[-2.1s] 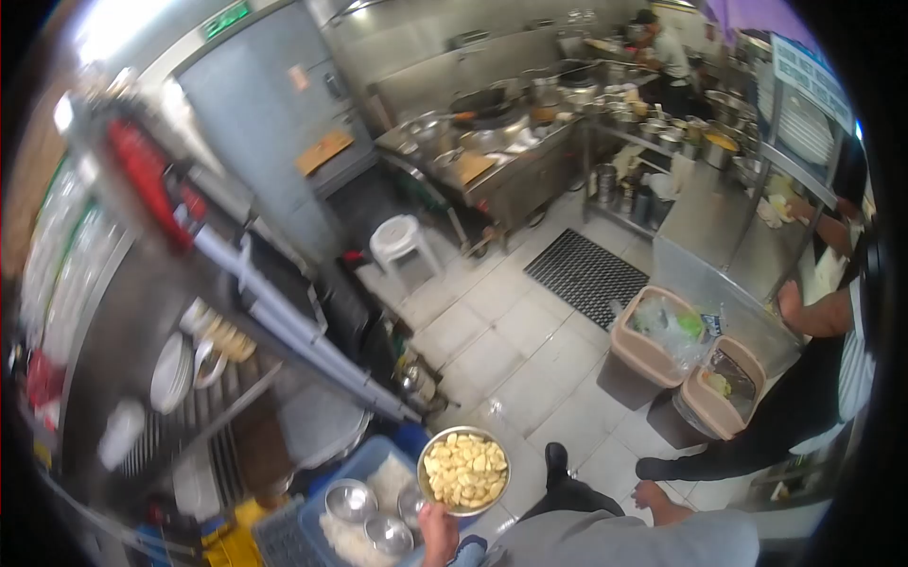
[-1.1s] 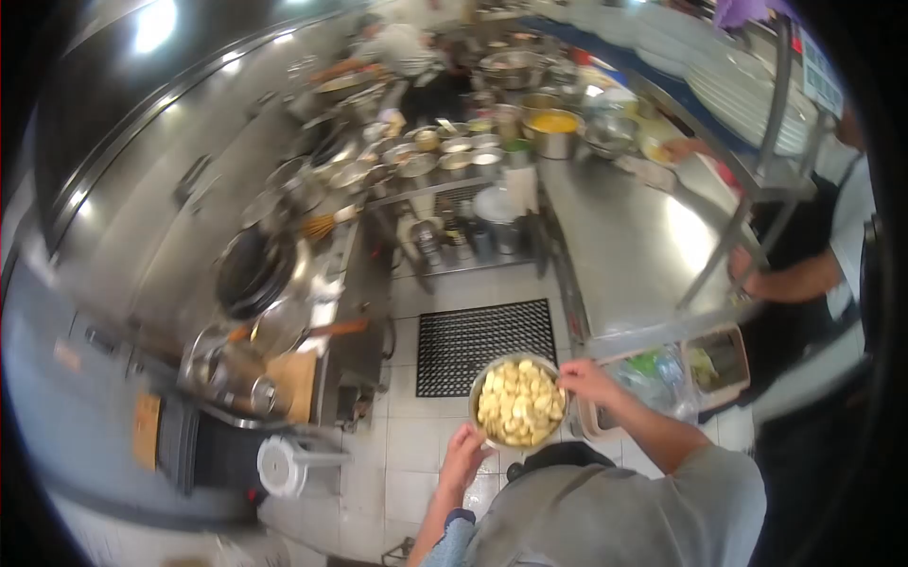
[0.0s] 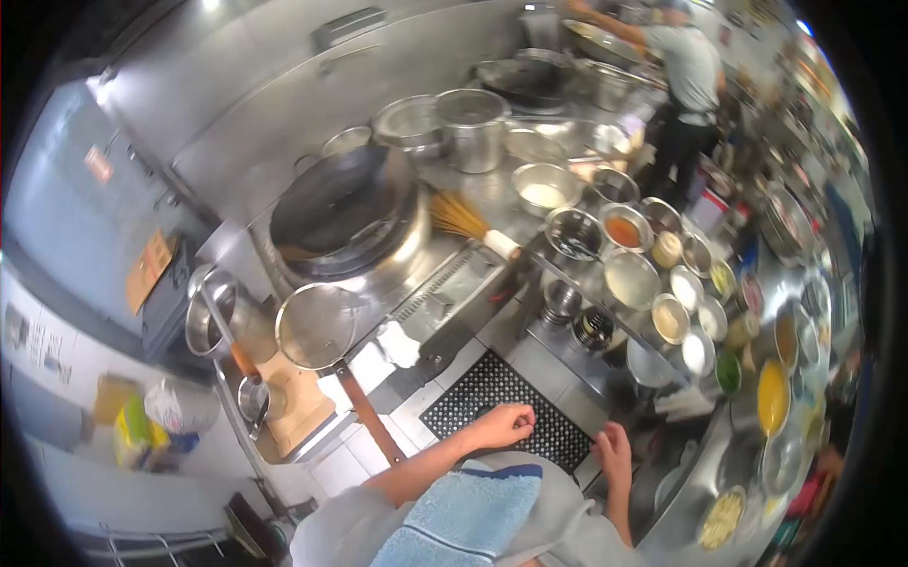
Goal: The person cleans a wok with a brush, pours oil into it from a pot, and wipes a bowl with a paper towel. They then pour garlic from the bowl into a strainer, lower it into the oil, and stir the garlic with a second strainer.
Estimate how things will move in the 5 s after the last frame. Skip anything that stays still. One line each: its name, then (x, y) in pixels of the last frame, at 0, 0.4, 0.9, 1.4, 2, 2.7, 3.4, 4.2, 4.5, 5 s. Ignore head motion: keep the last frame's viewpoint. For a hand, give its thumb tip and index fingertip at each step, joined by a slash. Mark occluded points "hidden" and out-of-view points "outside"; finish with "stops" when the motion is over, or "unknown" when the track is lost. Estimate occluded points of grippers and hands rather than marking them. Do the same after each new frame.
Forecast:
steel ladle with wooden handle: (223, 326) (223, 326) (232, 295) (404, 124) (422, 118) (456, 174) (481, 187) (421, 122) (433, 133) (481, 184)
left hand: (531, 431)/(530, 426) (308, 343)/(314, 333) (294, 308)/(288, 309) (405, 288)/(402, 288) (386, 295)/(398, 301) (445, 239)/(447, 235) (433, 220)/(443, 228) (444, 241)/(450, 249) (450, 242)/(453, 241) (449, 221)/(452, 224)
right hand: (604, 439)/(608, 430) (524, 312)/(521, 301) (412, 241)/(397, 238) (419, 144)/(419, 132) (424, 110)/(428, 113) (466, 166)/(465, 171) (509, 198)/(500, 197) (421, 118)/(425, 120) (441, 120)/(437, 124) (498, 179)/(502, 183)

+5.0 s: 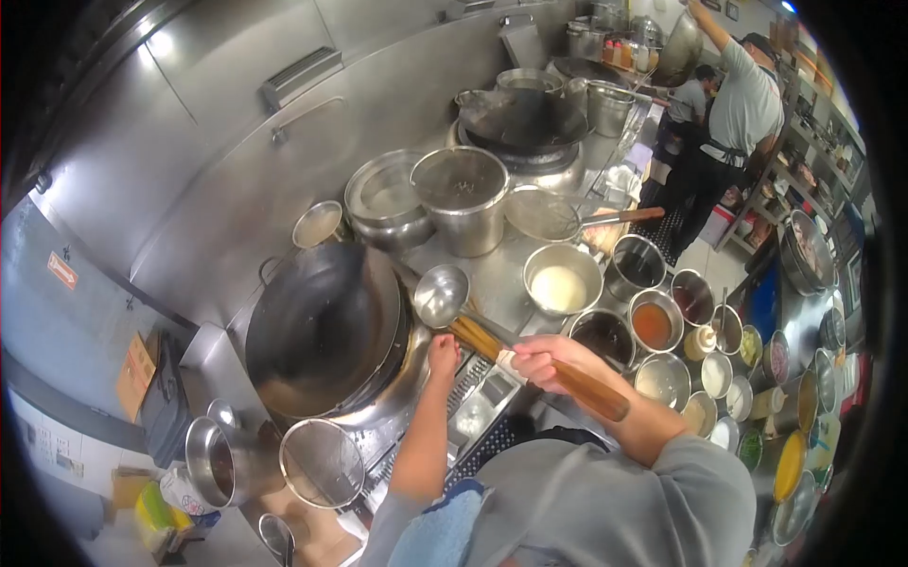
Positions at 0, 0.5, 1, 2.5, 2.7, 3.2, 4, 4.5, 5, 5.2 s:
steel ladle with wooden handle: (492, 330) (482, 330) (452, 323) (340, 485) (237, 487) (231, 486) (222, 484) stops
left hand: (451, 336)/(455, 337) (455, 333)/(469, 341) (449, 325)/(461, 325) (375, 556)/(351, 543) (293, 553)/(260, 541) (241, 494)/(225, 483) (637, 500)/(637, 485) (709, 502)/(710, 493) (353, 415)/(346, 410) (366, 398)/(361, 399)
right hand: (520, 349)/(526, 356) (498, 346)/(493, 353) (484, 314)/(484, 322) (486, 323)/(487, 302) (518, 345)/(517, 329) (578, 431)/(575, 421) (699, 473)/(696, 473) (694, 476)/(698, 468) (606, 466)/(607, 448) (519, 366)/(524, 341)

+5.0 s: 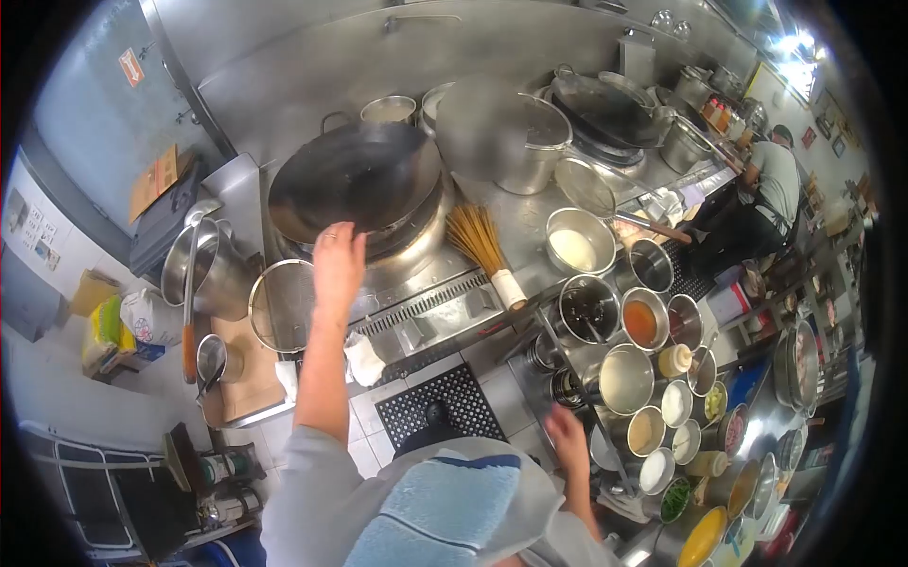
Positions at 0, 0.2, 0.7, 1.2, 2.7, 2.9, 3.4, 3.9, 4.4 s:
bamboo wok brush: (484, 251) (484, 251) (486, 202) (479, 220) (489, 191) (413, 124) (361, 202) (371, 176) (394, 132)
left hand: (358, 232)/(354, 227) (372, 236)/(366, 237) (377, 232)/(373, 239) (380, 225)/(374, 229) stops
right hand: (548, 423)/(556, 408) (512, 286)/(526, 268) (467, 263)/(485, 230) (486, 250)/(494, 228) (481, 244)/(497, 214) (454, 155)/(445, 119) (396, 189)/(371, 178) (402, 166)/(381, 151) (421, 141)/(405, 127)

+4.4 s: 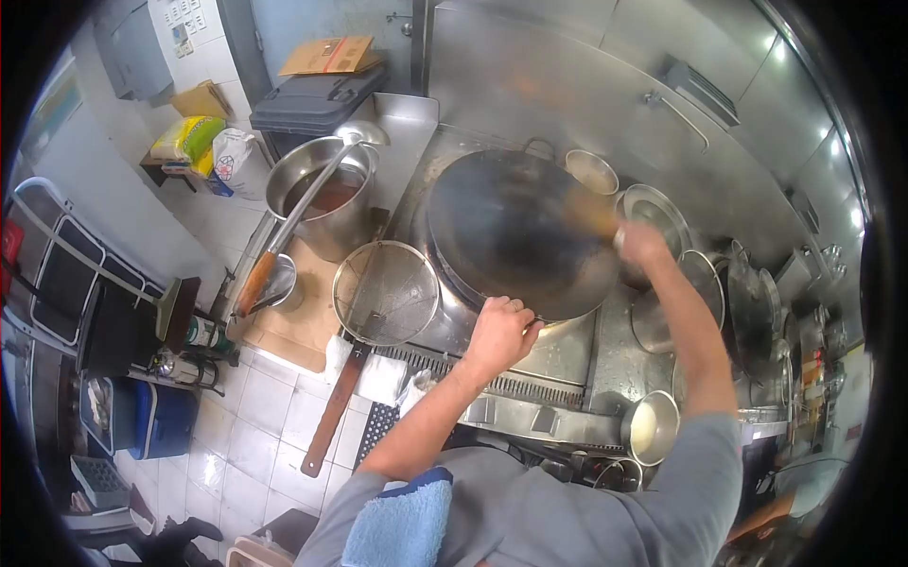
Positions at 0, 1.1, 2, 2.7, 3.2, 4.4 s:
bamboo wok brush: (599, 217) (596, 169) (619, 168) (498, 251) (497, 202) (556, 290)
right hand: (621, 257)/(615, 227) (594, 227)/(606, 198) (630, 218)/(638, 187) (554, 297)/(545, 261) (506, 250)/(518, 218) (616, 324)/(599, 290)

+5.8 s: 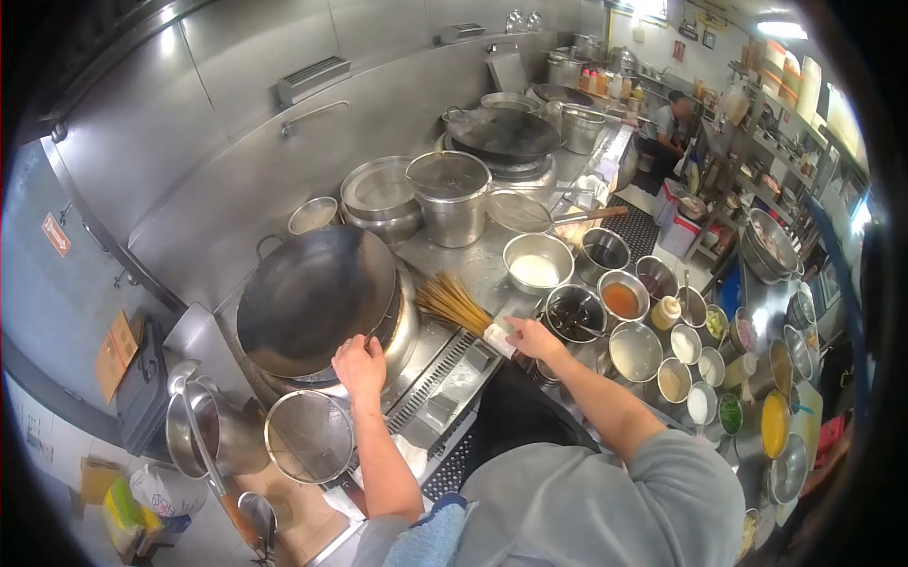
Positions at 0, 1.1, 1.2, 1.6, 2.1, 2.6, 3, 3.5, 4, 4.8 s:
mesh strainer with metal handle: (448, 174) (446, 168) (425, 156) (314, 152) (203, 281) (224, 283) (277, 125) (549, 130) (544, 151) (523, 155)
white cloth: (411, 456) (411, 456) (411, 456) (394, 446) (332, 504) (317, 516) (327, 458) (438, 270) (435, 208) (431, 209)
left hand: (375, 340)/(367, 344) (380, 423)/(360, 407) (389, 431)/(367, 418) (418, 441)/(372, 447) (311, 517)/(310, 483) (282, 526)/(285, 480) (301, 461)/(320, 422) (439, 252)/(446, 256) (443, 191)/(442, 206) (438, 202)/(438, 205)
right hand: (510, 340)/(506, 319) (537, 199)/(530, 205) (522, 188)/(512, 191) (396, 200)/(391, 194) (244, 261)/(242, 262) (255, 264)/(251, 261) (396, 223)/(386, 212) (589, 238)/(587, 228) (592, 248)/(592, 243) (581, 244)/(578, 237)

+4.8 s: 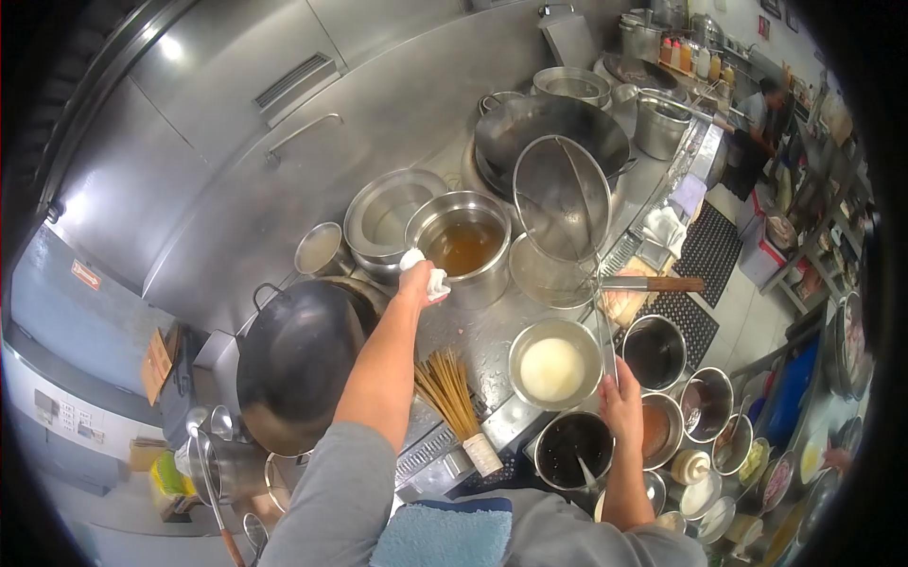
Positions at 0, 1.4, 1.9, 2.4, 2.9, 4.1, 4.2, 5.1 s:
mesh strainer with metal handle: (562, 198) (356, 260) (249, 397) (249, 406) (258, 389) (276, 387) (278, 388) (296, 391)
tall steel oil pot: (460, 248) (233, 401) (212, 463) (220, 446) (218, 425) (224, 414) (226, 412) (251, 400)
white cloth: (426, 274) (161, 450) (166, 484) (170, 449) (169, 412) (192, 377) (194, 374) hidden
left hand: (433, 268)/(436, 268) (174, 435)/(181, 433) (178, 481)/(181, 479) (178, 450)/(177, 456) (179, 422)/(168, 419) (187, 394)/(184, 389) (190, 392)/(187, 387) (225, 365)/(219, 358)
right hand: (606, 378)/(610, 358) (501, 421)/(495, 392) (380, 480)/(369, 464) (373, 477)/(363, 470) (379, 465)/(363, 451) (396, 467)/(376, 454) (397, 468)/(376, 454) (403, 475)/(384, 461)

